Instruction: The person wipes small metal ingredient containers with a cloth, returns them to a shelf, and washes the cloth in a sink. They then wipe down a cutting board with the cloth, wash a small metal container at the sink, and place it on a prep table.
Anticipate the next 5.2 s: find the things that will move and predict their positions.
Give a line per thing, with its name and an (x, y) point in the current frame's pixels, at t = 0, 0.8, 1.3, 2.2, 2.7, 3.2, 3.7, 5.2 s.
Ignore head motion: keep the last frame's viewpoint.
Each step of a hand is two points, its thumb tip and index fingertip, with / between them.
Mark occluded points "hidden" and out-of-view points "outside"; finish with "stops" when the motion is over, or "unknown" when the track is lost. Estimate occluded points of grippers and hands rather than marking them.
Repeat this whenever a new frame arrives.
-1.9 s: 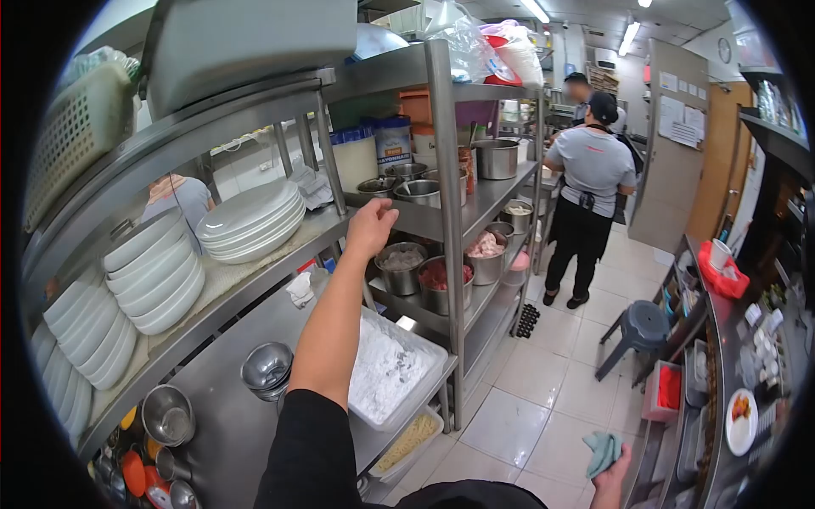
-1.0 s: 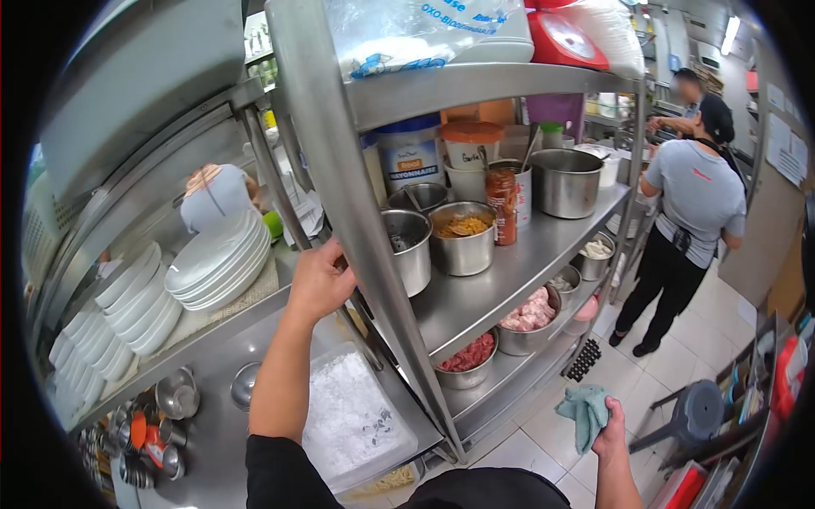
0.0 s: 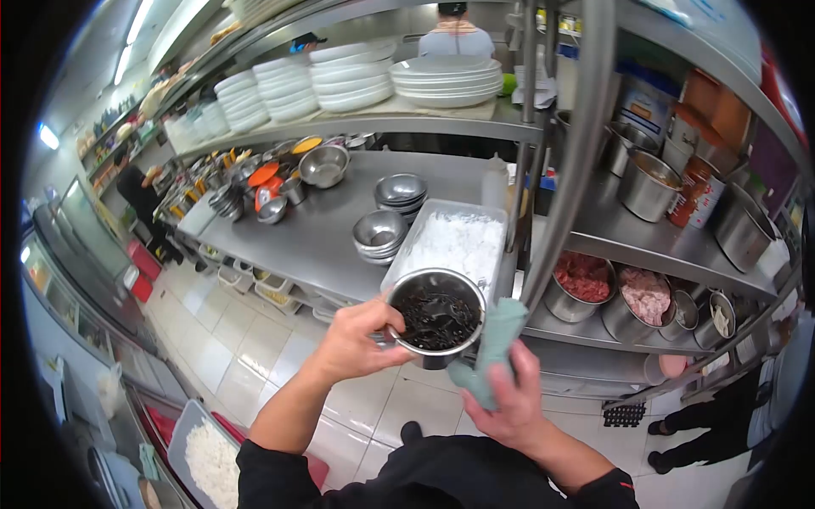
green cloth: (494, 352) (330, 311) (375, 362) (328, 301) (294, 257) (311, 257) (311, 251) (332, 260)
small steel container of black beans: (436, 317) (335, 361) (311, 310) (312, 248) stops
left hand: (411, 349)/(395, 330) (296, 388)/(283, 363) (303, 339)/(291, 327) (293, 245)/(292, 245) (306, 243)/(301, 246) (309, 239)/(307, 239) (302, 236)/(303, 234) (296, 237)/(293, 240)
right hand: (472, 388)/(487, 363) (371, 315)/(346, 312) (392, 343)/(368, 345) (328, 296)/(334, 286) (292, 269)/(294, 249) (312, 268)/(305, 253) (312, 262)/(307, 246) (316, 278)/(321, 266)

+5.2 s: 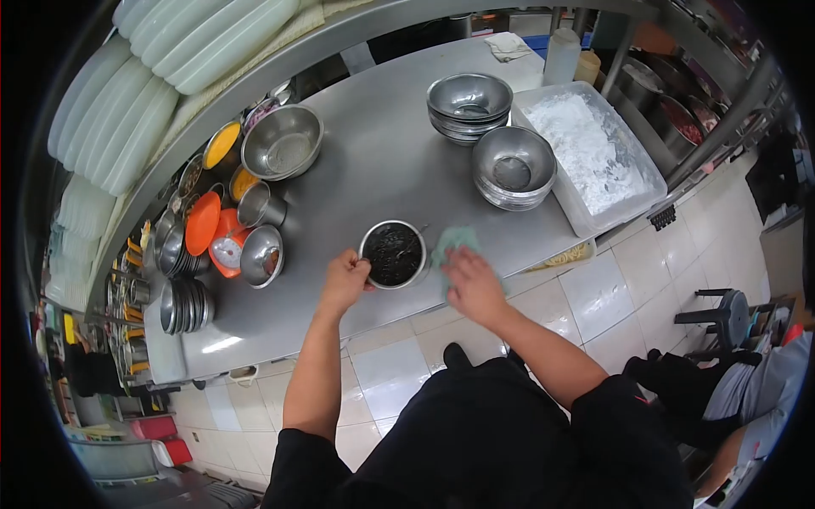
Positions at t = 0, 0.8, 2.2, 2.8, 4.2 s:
green cloth: (455, 247) (470, 269) (717, 225) (711, 216) (731, 190)
small steel container of black beans: (392, 255) (427, 243) (720, 58) stops
small steel container of chopped brown food: hidden hidden hidden (693, 12) (686, 79)
left hand: (365, 261)/(364, 269) (390, 231)/(376, 246) (712, 32)/(698, 24) (694, 19)/(680, 11) (676, 113)/(679, 90)
right hand: (454, 288)/(446, 267) (483, 228)/(446, 229) (726, 213)/(711, 202) (720, 205)/(704, 195) (727, 222)/(740, 169)

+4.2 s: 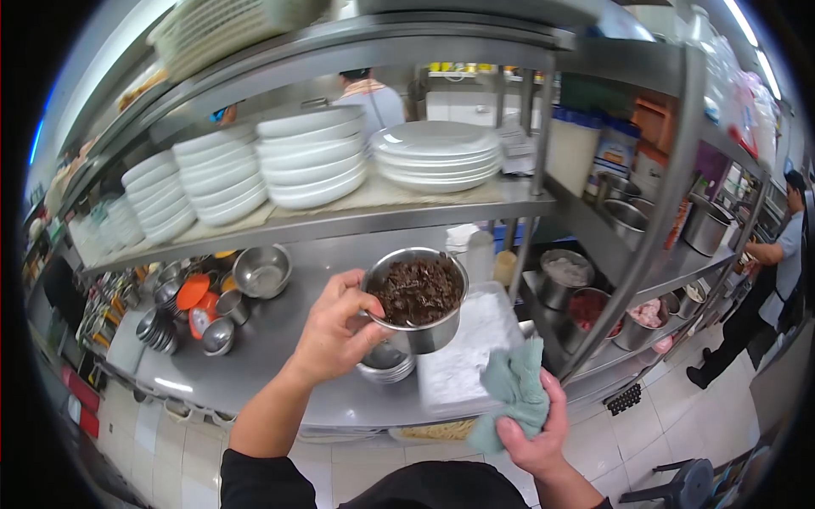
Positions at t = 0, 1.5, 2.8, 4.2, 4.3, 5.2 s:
green cloth: (512, 394) (384, 461) (331, 394) (294, 428) (302, 434) (348, 390)
small steel container of chopped brown food: (416, 298) (266, 386) (305, 385) (294, 366) (290, 359) (241, 348)
left hand: (386, 327)/(380, 311) (260, 404)/(254, 396) (289, 377)/(283, 380) (277, 368)/(274, 370) (271, 360)/(268, 362) (220, 350)/(217, 353)
right hand: (497, 424)/(537, 373) (383, 451)/(382, 438) (330, 395)/(340, 383) (297, 436)/(292, 421) (303, 438)/(299, 423) (333, 409)/(345, 386)

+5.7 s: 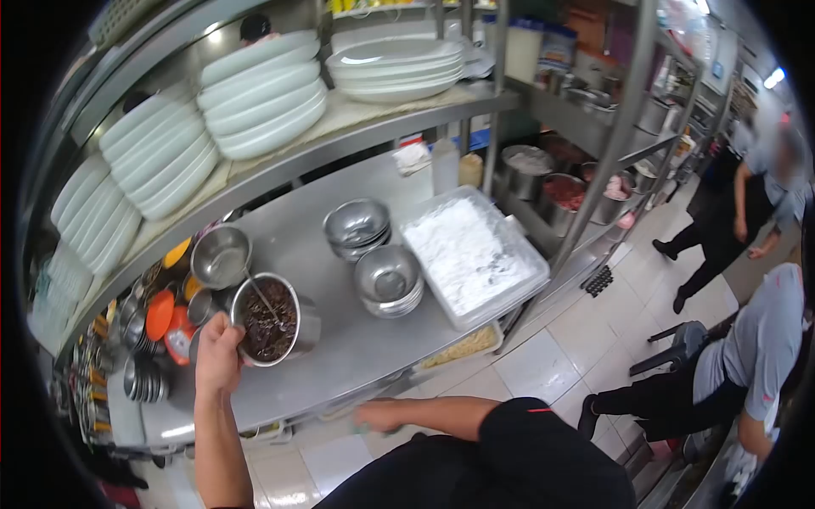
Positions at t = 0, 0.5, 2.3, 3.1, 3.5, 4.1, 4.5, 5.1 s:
green cloth: (360, 424) (585, 384) hidden hidden hidden (458, 368) (307, 414) (274, 423)
small steel container of chopped brown food: (273, 319) (547, 75) hidden hidden hidden hidden hidden hidden
steel container of orange crumbs: hidden hidden hidden (631, 101) (582, 58) (265, 311) (244, 426) (255, 448)
left hand: (239, 327)/(235, 336) (516, 62)/(516, 67) unknown
right hand: (371, 426)/(359, 425) (582, 375)/(584, 370) unknown

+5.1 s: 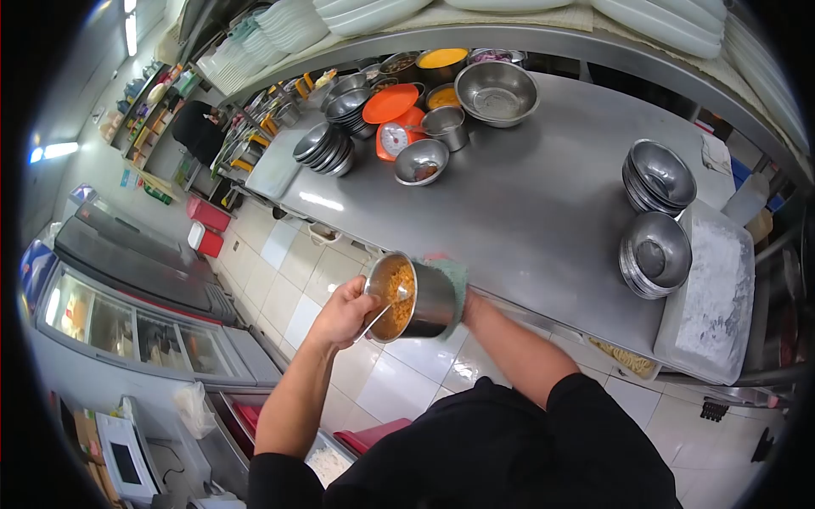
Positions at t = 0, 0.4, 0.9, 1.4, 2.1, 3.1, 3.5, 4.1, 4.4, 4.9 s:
green cloth: (450, 290) (503, 312) (555, 266) (474, 215) (491, 232) (499, 236) (504, 228) (513, 275) (588, 400) (557, 283)
steel container of orange crumbs: (407, 298) (409, 254) (472, 244) (468, 246) (470, 248) (478, 235) (482, 240) (489, 216) (481, 211) (444, 197)
left hand: (375, 297)/(374, 295) (383, 261)/(384, 261) (448, 237)/(440, 242) (452, 228)/(444, 226) (464, 219)/(460, 212) (462, 215)/(458, 216) (473, 211)/(466, 208) (467, 214)/(462, 213) (452, 223)/(456, 202) (428, 220)/(425, 209)
right hand: (419, 271)/(399, 269) (512, 284)/(491, 289) (553, 271)/(561, 246) (496, 223)/(473, 220) (508, 247)/(486, 233) (506, 261)/(496, 236) (519, 244)/(500, 226) (513, 270)/(522, 249) (584, 377)/(594, 357) (538, 288)/(571, 270)

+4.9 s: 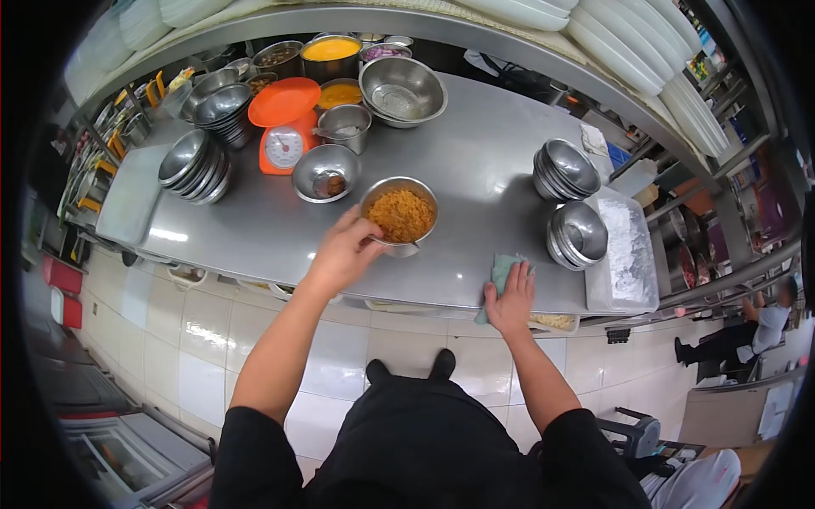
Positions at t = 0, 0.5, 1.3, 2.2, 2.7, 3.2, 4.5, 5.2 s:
green cloth: (504, 277) (344, 284) (579, 389) (573, 452) hidden hidden (722, 346) (748, 322)
steel container of orange crumbs: (399, 215) (329, 210) (641, 239) (762, 233) (744, 245) stops
left hand: (382, 246)/(375, 233) (301, 259)/(306, 248) (615, 264)/(631, 257) (765, 240)/(761, 228) (754, 236)/(751, 229) (757, 211)/(755, 201) (763, 276)/(765, 264) (763, 272)/(759, 261)
right hand: (488, 287)/(514, 263) (344, 273)/(345, 242) (583, 370)/(586, 369) (582, 444)/(578, 450) (574, 430)/(570, 430) (616, 398)/(613, 400) (730, 350)/(727, 335) (754, 326)/(753, 316)

